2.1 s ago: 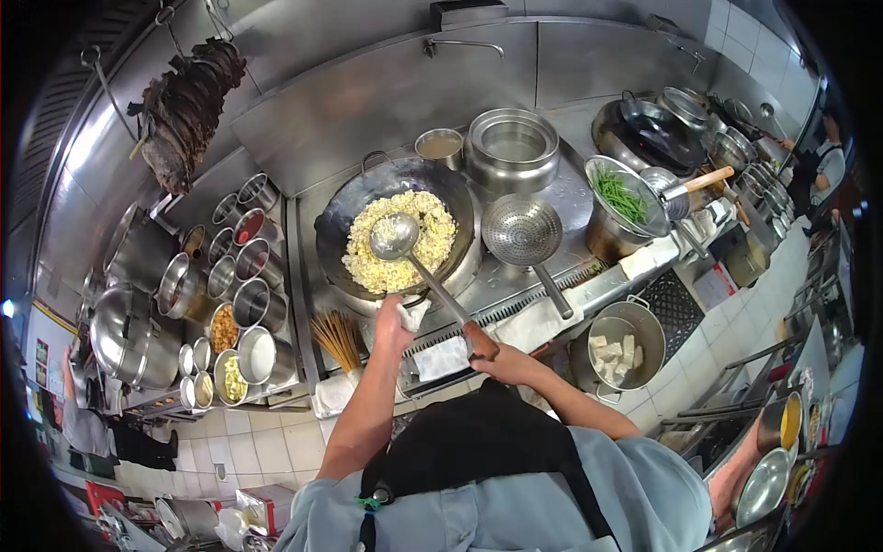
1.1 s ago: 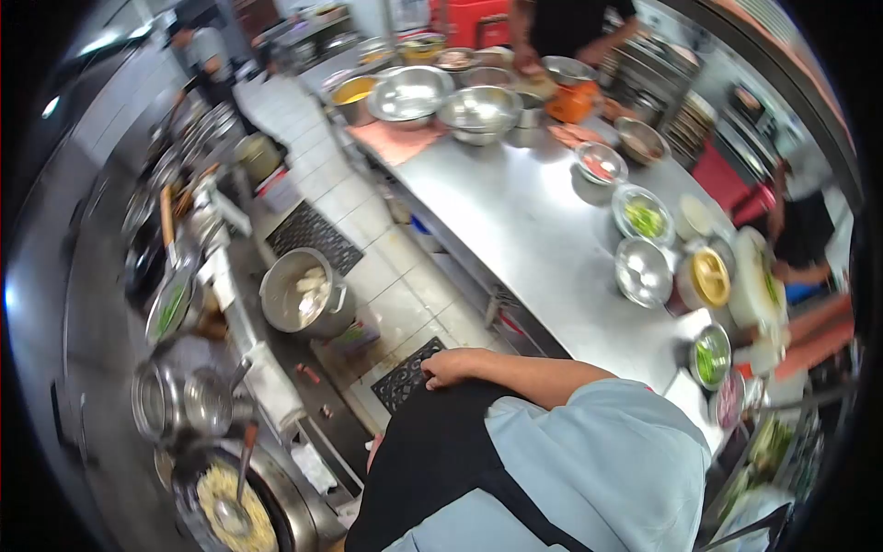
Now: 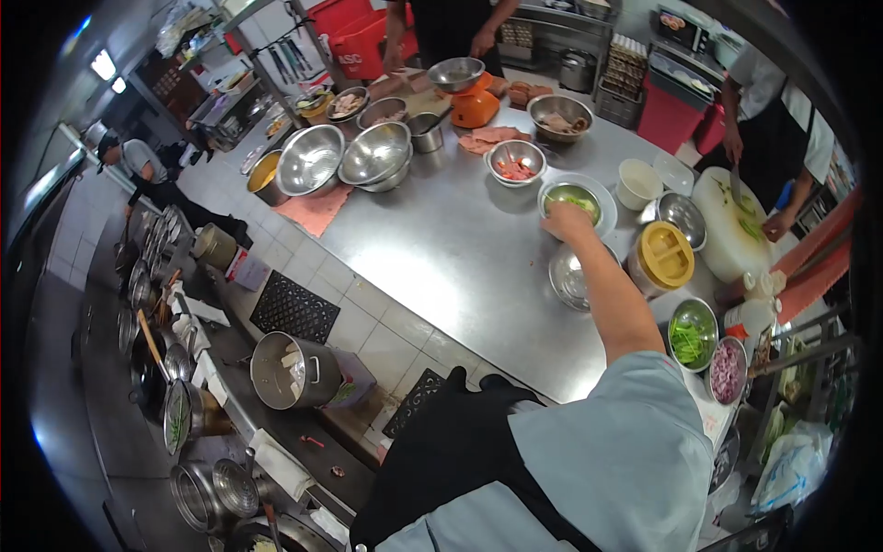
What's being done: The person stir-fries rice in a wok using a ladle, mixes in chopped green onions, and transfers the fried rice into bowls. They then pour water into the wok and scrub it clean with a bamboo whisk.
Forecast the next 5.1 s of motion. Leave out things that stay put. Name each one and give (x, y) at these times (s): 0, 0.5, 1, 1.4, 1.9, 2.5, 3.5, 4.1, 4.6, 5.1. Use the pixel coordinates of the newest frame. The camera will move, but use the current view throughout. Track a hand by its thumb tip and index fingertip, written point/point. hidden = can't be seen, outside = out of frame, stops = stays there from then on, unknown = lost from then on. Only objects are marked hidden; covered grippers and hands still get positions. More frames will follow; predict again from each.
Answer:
black wok: (262, 540) (262, 540) (262, 540) (262, 540) (262, 540) (262, 540) (262, 540) (262, 540) outside outside
steel ladle with wooden grip: (273, 531) (273, 531) (273, 531) (273, 531) (273, 531) (273, 531) (273, 531) (273, 531) outside (270, 533)
white cloth: hidden (385, 420) (357, 438) (310, 509) (302, 495) (463, 313) (371, 493) outside outside (321, 550)
small steel bowl: (571, 206) (524, 194) (345, 396) (262, 483) (258, 454) (488, 274) (426, 160) hidden hidden hidden
steel mixing bowl: (577, 277) (577, 277) (577, 277) (577, 277) (577, 277) (538, 268) (429, 163) hidden hidden hidden
shallow white serving bowl: (581, 208) (581, 208) (581, 208) (581, 208) (581, 208) (581, 208) (554, 250) hidden hidden hidden
left hand: (399, 429)/(400, 430) (386, 415)/(380, 408) (367, 433)/(348, 414) (285, 507)/(282, 501) (276, 490)/(280, 477) (474, 311)/(470, 291) (352, 487)/(362, 482) outside outside outside
right hand: (550, 225)/(553, 218) (514, 221)/(511, 219) (361, 413)/(359, 413) (310, 491)/(282, 492) (445, 360)/(451, 360) (550, 295)/(552, 290) (520, 282)/(524, 267) (255, 489)/(269, 496) (269, 542)/(269, 537) (261, 512)/(268, 507)

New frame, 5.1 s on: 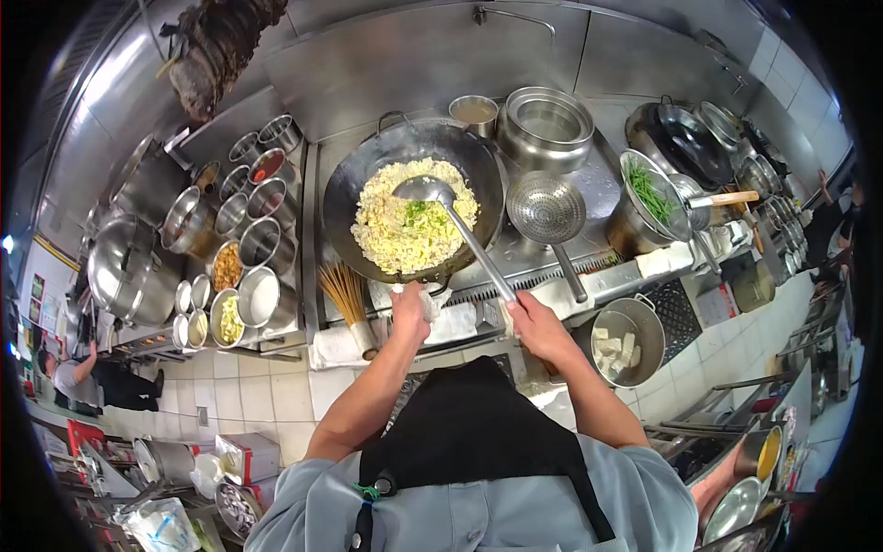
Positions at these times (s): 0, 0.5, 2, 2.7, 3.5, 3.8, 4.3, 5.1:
black wok: (413, 201) (425, 253) (424, 256) (423, 253) (422, 247) (421, 207) (421, 214) (417, 183)
steel ladle with wooden grip: (477, 251) (507, 326) (531, 336) (482, 277) (474, 311) (503, 247) (490, 244) (513, 206)
white cloth: (426, 302) (440, 359) (442, 356) (442, 353) (433, 348) (430, 299) (431, 330) (429, 256)
egg fried rice: (414, 217) (422, 265) (418, 278) (420, 272) (419, 246) (422, 205) (421, 183) (419, 191)
left hand: (420, 287)/(421, 279) (435, 345)/(429, 339) (433, 341)/(426, 335) (433, 340)/(425, 333) (424, 329)/(424, 319) (424, 277)/(430, 271) (424, 301)/(432, 296) (418, 234)/(419, 238)
right hand: (510, 305)/(511, 306) (533, 382)/(533, 353) (579, 411)/(575, 376) (511, 329)/(507, 298) (515, 353)/(505, 324) (521, 297)/(525, 261) (524, 278)/(518, 244) (542, 239)/(537, 225)

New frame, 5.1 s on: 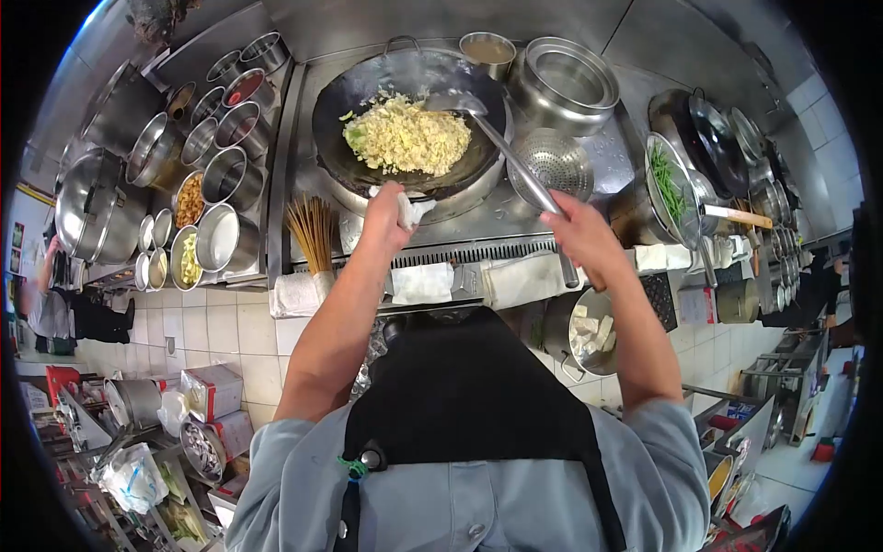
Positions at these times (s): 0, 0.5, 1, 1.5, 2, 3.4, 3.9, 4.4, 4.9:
black wok: (408, 121) (398, 157) (406, 150) (406, 128) (408, 122) (408, 122) (408, 122) (409, 130) (403, 173)
steel ladle with wooden grip: (517, 166) (506, 256) (488, 228) (496, 153) (443, 138) (428, 109) (430, 150) (501, 250) (477, 207)
white cloth: (410, 208) (403, 260) (402, 226) (401, 211) (371, 309) (385, 312) (409, 212) (416, 223) (396, 302)
egg fried rice: (407, 135) (381, 172) (399, 172) (402, 139) (403, 129) (408, 125) (409, 122) (404, 140) (404, 143)
left hand: (400, 181)/(402, 185) (400, 211)/(410, 209) (397, 205)/(400, 209) (400, 188)/(406, 192) (354, 278)/(388, 287) (364, 289)/(394, 289) (400, 185)/(423, 190) (407, 206)/(414, 200) (395, 274)/(402, 274)
right hand: (547, 218)/(543, 197) (560, 315)/(548, 273) (533, 268)/(521, 238) (520, 225)/(499, 206) (457, 175)/(459, 179) (433, 132)/(437, 143) (449, 187)/(449, 188) (541, 311)/(536, 269) (511, 262)/(499, 222)

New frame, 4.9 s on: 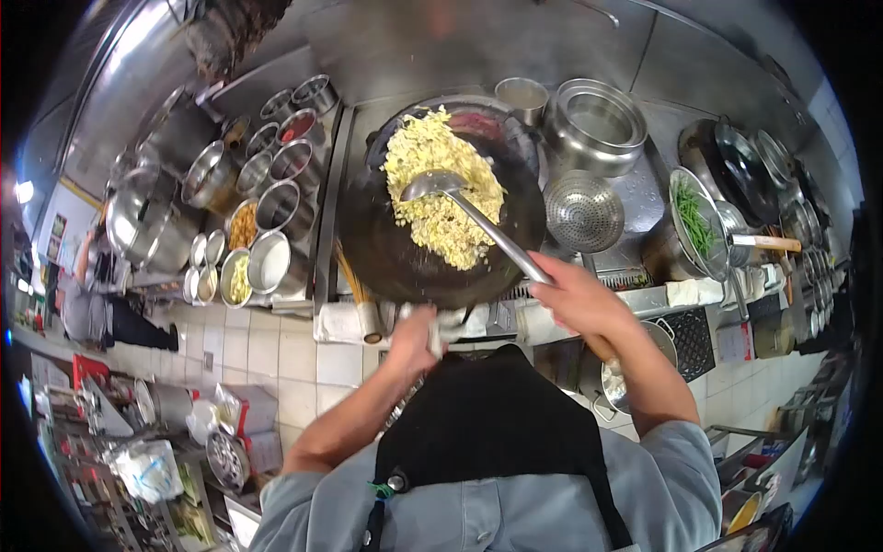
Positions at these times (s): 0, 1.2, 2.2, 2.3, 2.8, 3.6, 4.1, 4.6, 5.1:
black wok: (441, 214) (456, 199) (470, 181) (469, 186) (456, 205) (463, 207) (463, 243) (467, 250) (560, 340)
steel ladle with wooden grip: (504, 243) (518, 230) (534, 289) (528, 297) (539, 306) (572, 315) (532, 348) (486, 388) (438, 503)
white cloth: (432, 331) (450, 306) (439, 257) (439, 260) (441, 291) (425, 320) (423, 363) (381, 340) (386, 308)
egg fried rice: (441, 186) (462, 177) (481, 195) (481, 200) (463, 228) (450, 205) (477, 267) (466, 290) (526, 392)
left hand: (432, 306)/(439, 306) (442, 285)/(446, 284) (442, 242)/(452, 247) (444, 240)/(455, 245) (433, 273)/(433, 273) (438, 323)/(428, 296) (425, 334)/(431, 334) (385, 325)/(389, 324) (405, 306)/(405, 306)
right hand: (534, 292)/(525, 257) (535, 269)/(533, 244) (532, 333)/(534, 319) (527, 341)/(531, 324) (568, 353)/(563, 347) (566, 339)/(568, 347) (550, 363)/(525, 368) (477, 399)/(478, 411) (404, 501)/(404, 505)

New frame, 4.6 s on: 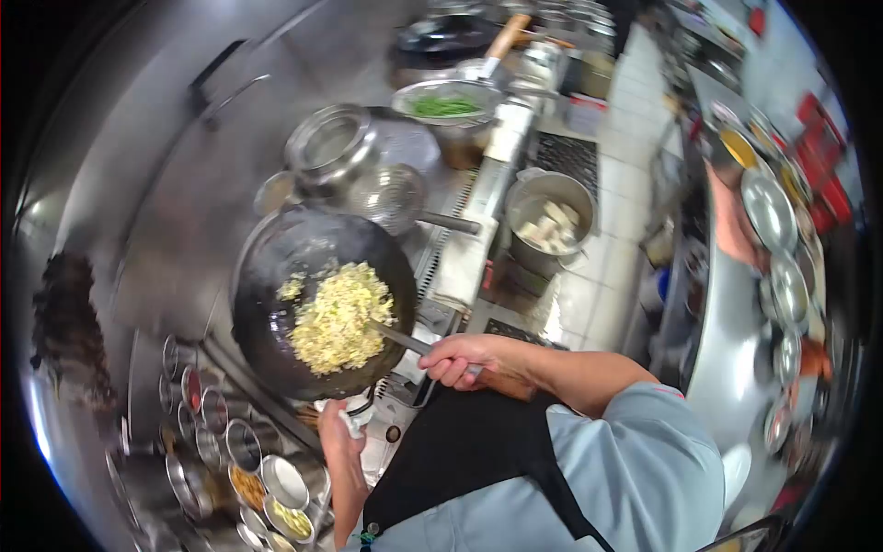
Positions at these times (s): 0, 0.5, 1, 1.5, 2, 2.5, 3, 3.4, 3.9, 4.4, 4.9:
black wok: (323, 304) (398, 264) (473, 306) (473, 333) (463, 368) (493, 446) (502, 460) (530, 453) (550, 455) (555, 484) (646, 478)
steel ladle with wooden grip: (414, 344) (446, 434) outside outside outside (434, 543) outside outside outside outside outside
white cloth: (350, 414) (293, 375) (304, 308) (304, 310) (290, 323) (284, 319) (295, 323) (306, 314) (318, 318) (324, 330) (378, 339)
egg fried rice: (341, 319) (385, 339) (303, 413) (403, 392) (371, 435) (355, 488) (370, 538) (409, 533) outside outside outside
left hand: (339, 402)/(342, 399) (298, 359)/(298, 359) (315, 295)/(317, 299) (317, 294)/(325, 304) (301, 308)/(307, 318) (296, 330)/(311, 320) (303, 327)/(323, 315) (310, 326)/(350, 315) (331, 325)/(344, 314) (335, 332)/(352, 321) (409, 328)/(410, 321)
right hand: (423, 358)/(434, 362) (431, 469)/(444, 473) outside outside outside outside/(381, 534) outside outside outside outside outside

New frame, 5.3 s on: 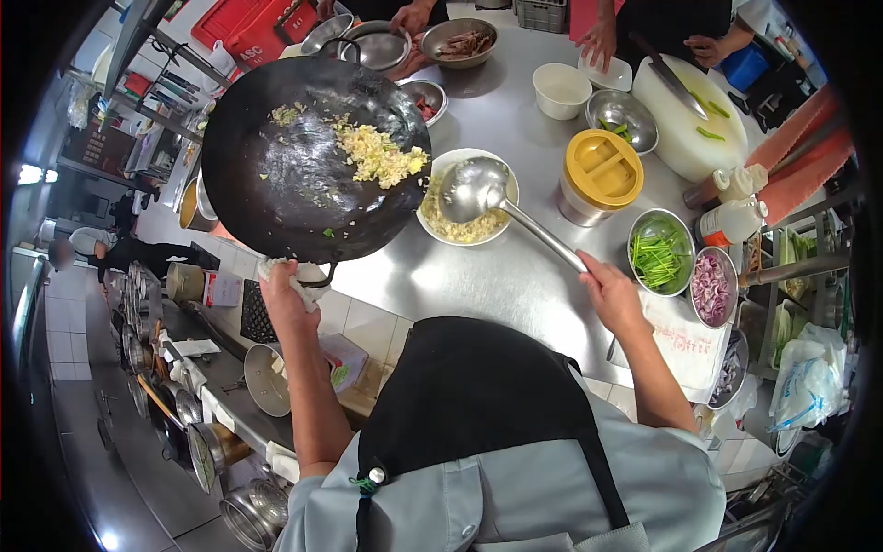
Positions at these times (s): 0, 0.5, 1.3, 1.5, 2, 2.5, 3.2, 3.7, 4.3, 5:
black wok: (316, 160) (318, 175) (323, 186) (326, 184) (308, 173) (277, 259) (333, 459) (391, 504) (365, 529) (365, 529)
steel ladle with wooden grip: (546, 240) (428, 167) (528, 229) (505, 194) (541, 236) (555, 244) (405, 360) (361, 381) (290, 421) (296, 429)
white cloth: (297, 282) (285, 318) (284, 327) (283, 326) (287, 287) (271, 381) (411, 513) (466, 485) (434, 466) (428, 468)
left hand: (291, 264)/(285, 258) (277, 301)/(272, 301) (277, 306)/(276, 303) (278, 306)/(276, 304) (277, 267)/(270, 265) (250, 364)/(253, 364) (387, 518)/(392, 516) (455, 502)/(454, 499) (430, 490)/(424, 476) (422, 488)/(419, 476)
right hand: (584, 278)/(582, 253) (477, 213)/(472, 189) (571, 258)/(567, 231) (554, 236)/(552, 212) (577, 274)/(577, 253) (590, 289)/(591, 267) (443, 329)/(415, 333) (370, 319)/(356, 328) (268, 362)/(260, 368) (272, 374)/(267, 379)

